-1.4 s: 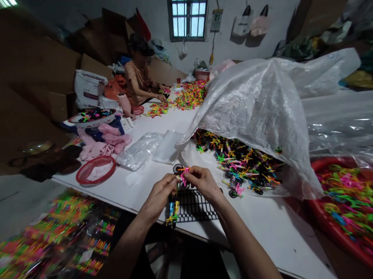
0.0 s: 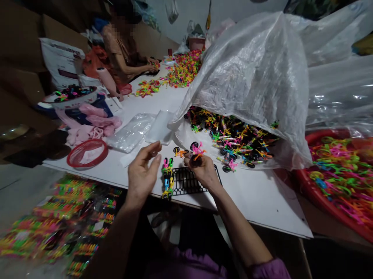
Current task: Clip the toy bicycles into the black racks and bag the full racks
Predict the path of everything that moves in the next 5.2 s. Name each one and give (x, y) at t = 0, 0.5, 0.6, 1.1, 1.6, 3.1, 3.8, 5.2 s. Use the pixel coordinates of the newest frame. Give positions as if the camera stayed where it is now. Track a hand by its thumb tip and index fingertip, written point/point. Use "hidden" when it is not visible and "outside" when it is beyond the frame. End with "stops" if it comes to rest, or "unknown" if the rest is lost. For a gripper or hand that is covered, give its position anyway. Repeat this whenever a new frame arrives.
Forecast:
pink toy bicycle: (197, 152) (178, 164) (179, 163) (174, 169) (178, 166) (174, 164) (174, 164) hidden
green and orange toy bicycle: hidden hidden hidden hidden (221, 130) (180, 180) (174, 182) (175, 190)
pink and yellow toy bicycle: hidden hidden hidden hidden hidden hidden (213, 136) (180, 168)
left hand: (165, 159)/(162, 147) (173, 169)/(177, 165) (177, 171)/(179, 165) (176, 176)/(179, 175) (172, 179)/(180, 174) (180, 193)/(181, 184) (176, 190)/(181, 188) (182, 170)/(184, 165)
right hand: (184, 162)/(182, 160) (180, 171)/(176, 171) (179, 172)/(177, 171) (182, 175)/(180, 172) (221, 136)/(219, 133) (182, 190)/(178, 188) (218, 139)/(214, 137) (185, 172)/(181, 170)

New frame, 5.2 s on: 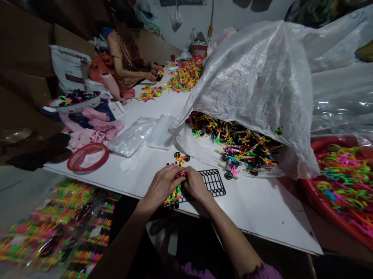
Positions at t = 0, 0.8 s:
black plastic rack: (196, 186) (201, 193)
green and orange toy bicycle: (177, 197) (185, 201)
left hand: (183, 177)/(185, 170) (183, 186)/(190, 181)
right hand: (186, 177)/(182, 175) (216, 153)/(213, 153)

